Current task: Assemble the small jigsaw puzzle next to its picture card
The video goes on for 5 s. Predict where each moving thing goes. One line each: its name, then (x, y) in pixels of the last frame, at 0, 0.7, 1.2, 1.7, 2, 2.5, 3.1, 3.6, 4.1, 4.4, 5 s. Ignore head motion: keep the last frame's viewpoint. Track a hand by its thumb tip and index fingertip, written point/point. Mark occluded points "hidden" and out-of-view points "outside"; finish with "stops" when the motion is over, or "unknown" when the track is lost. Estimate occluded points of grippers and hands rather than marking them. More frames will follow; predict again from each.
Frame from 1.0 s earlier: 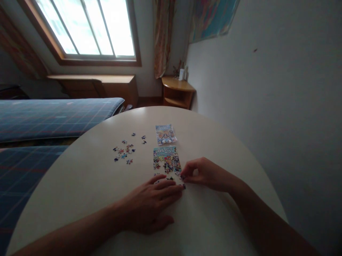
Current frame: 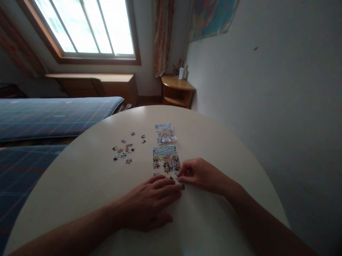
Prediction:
dark blue corner puzzle piece: (183, 187) (181, 189) (181, 190) (181, 188) (182, 189) (182, 189) (183, 189) (183, 189) (183, 188) (180, 183) (178, 182)
left hand: (173, 220)/(185, 197) (173, 219)/(183, 197) (173, 218)/(185, 195) (175, 222)/(185, 195) (174, 223)/(185, 195) (174, 222)/(186, 193) (176, 223)/(185, 193) (176, 221)/(185, 193) (175, 221)/(185, 192) (175, 215)/(183, 187) (174, 216)/(183, 186)
right hand: (180, 180)/(180, 179) (185, 183)/(184, 185) (184, 184)/(183, 185) (184, 183)/(184, 184) (183, 185)/(181, 182) (184, 187)/(180, 183) (185, 185)/(182, 180) (183, 183)/(181, 184) (183, 179)/(178, 178) (185, 175)/(182, 175) (180, 181)/(180, 177)

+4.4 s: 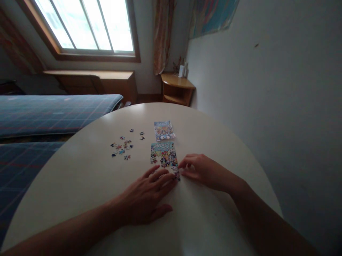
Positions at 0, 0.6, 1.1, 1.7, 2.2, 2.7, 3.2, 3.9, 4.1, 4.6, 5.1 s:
left hand: (173, 209)/(180, 183) (171, 210)/(180, 181) (170, 210)/(180, 181) (172, 210)/(180, 182) (170, 210)/(180, 182) (169, 209)/(180, 180) (170, 210)/(181, 182) (151, 165)/(153, 159) (130, 154)/(129, 151) (117, 154)/(117, 148) (121, 146)/(121, 147)
right hand: (183, 171)/(180, 171) (178, 177)/(178, 173) (178, 176)/(178, 173) (177, 176)/(178, 172) (178, 175)/(179, 172) (178, 173)/(178, 171) (179, 168)/(180, 169) (178, 164)/(179, 164) (178, 163)/(178, 163) stops

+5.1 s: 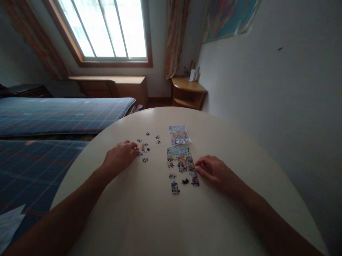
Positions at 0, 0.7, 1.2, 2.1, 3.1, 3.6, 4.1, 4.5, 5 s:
yellow patterned puzzle piece: hidden (142, 148) (144, 148) (177, 168) (177, 172) (173, 171) (170, 165) (172, 163) (174, 160)
left hand: (138, 149)/(137, 149) (144, 150)/(142, 149) (144, 149)/(143, 147) (176, 167)/(176, 177) (174, 169)/(174, 173) (172, 171)/(172, 176) (167, 166)/(168, 169) (170, 169)/(173, 171) (167, 164)/(171, 161)
right hand: (195, 168)/(195, 167) (197, 168)/(196, 166) (196, 168)/(193, 166) (181, 171)/(180, 167) (177, 177)/(183, 175) (175, 178)/(179, 179) (182, 189)/(178, 182) (178, 190)/(179, 190) (179, 159)/(176, 160)

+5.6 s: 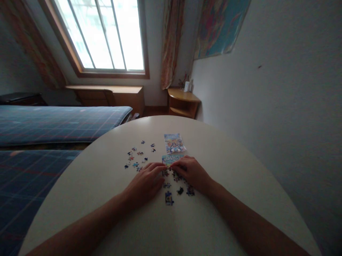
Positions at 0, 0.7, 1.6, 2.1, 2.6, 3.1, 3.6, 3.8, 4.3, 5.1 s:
navy and white puzzle piece: (143, 142) (143, 142) (143, 142) (143, 142) (143, 142) (145, 143) (147, 149) stops
multicolored puzzle piece: (140, 153) (140, 153) (140, 153) (140, 153) (140, 153) (140, 153) (140, 153) (140, 154) (143, 154) (169, 172)
left hand: (160, 178)/(169, 168) (163, 180)/(170, 172) (163, 179)/(172, 173) (149, 164)/(153, 158) (138, 153)/(134, 143) (143, 148)/(147, 139) (137, 150)/(138, 150) (144, 155)/(143, 154) (144, 155)/(145, 155) (169, 170)/(167, 171)
right hand: (172, 167)/(170, 168) (177, 169)/(171, 168) (181, 175)/(170, 169) (182, 174)/(170, 170) (184, 174)/(170, 170) (184, 174)/(171, 170) (187, 175)/(171, 171) (186, 176)/(172, 171) (184, 177)/(171, 172) (173, 176)/(171, 173)

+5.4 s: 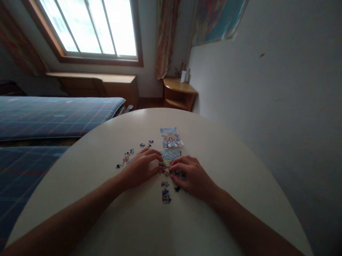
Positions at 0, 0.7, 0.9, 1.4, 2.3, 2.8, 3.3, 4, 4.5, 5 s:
orange patterned puzzle piece: (126, 159) (126, 159) (126, 159) (126, 159) hidden hidden (126, 158) (132, 155) (160, 169) (165, 175)
left hand: (161, 166)/(163, 163) (163, 181)/(171, 182) (163, 182)/(171, 183) (162, 181)/(169, 182) (155, 160)/(156, 161) (126, 154)/(122, 154) (127, 158)/(126, 157) (133, 155)/(132, 155) (159, 168)/(158, 168) (167, 178)/(165, 179)
right hand: (172, 176)/(169, 172) (181, 174)/(176, 172) (180, 176)/(175, 175) (177, 178)/(174, 177) (178, 179)/(174, 176) (178, 179)/(174, 176) (178, 179)/(174, 176) (178, 179)/(174, 176) (168, 179)/(166, 169) (167, 179)/(165, 177)

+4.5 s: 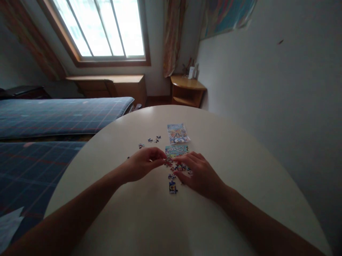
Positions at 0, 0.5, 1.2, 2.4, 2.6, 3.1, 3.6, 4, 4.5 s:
orange patterned puzzle piece: (167, 161) (171, 166) (173, 164) (172, 162) (172, 162) (175, 162) stops
left hand: (167, 161)/(166, 161) (174, 170)/(172, 172) (173, 166)/(171, 166) (167, 163)/(172, 160) (167, 163)/(172, 161) (170, 165)/(178, 162) (172, 171)/(177, 165) (170, 172)/(177, 168) (169, 174)/(177, 167)
right hand: (175, 171)/(173, 162) (174, 171)/(172, 169) (174, 169)/(173, 164) (173, 166)/(175, 160) (173, 167)/(175, 161) (182, 164)/(177, 160) (181, 167)/(176, 160) stops

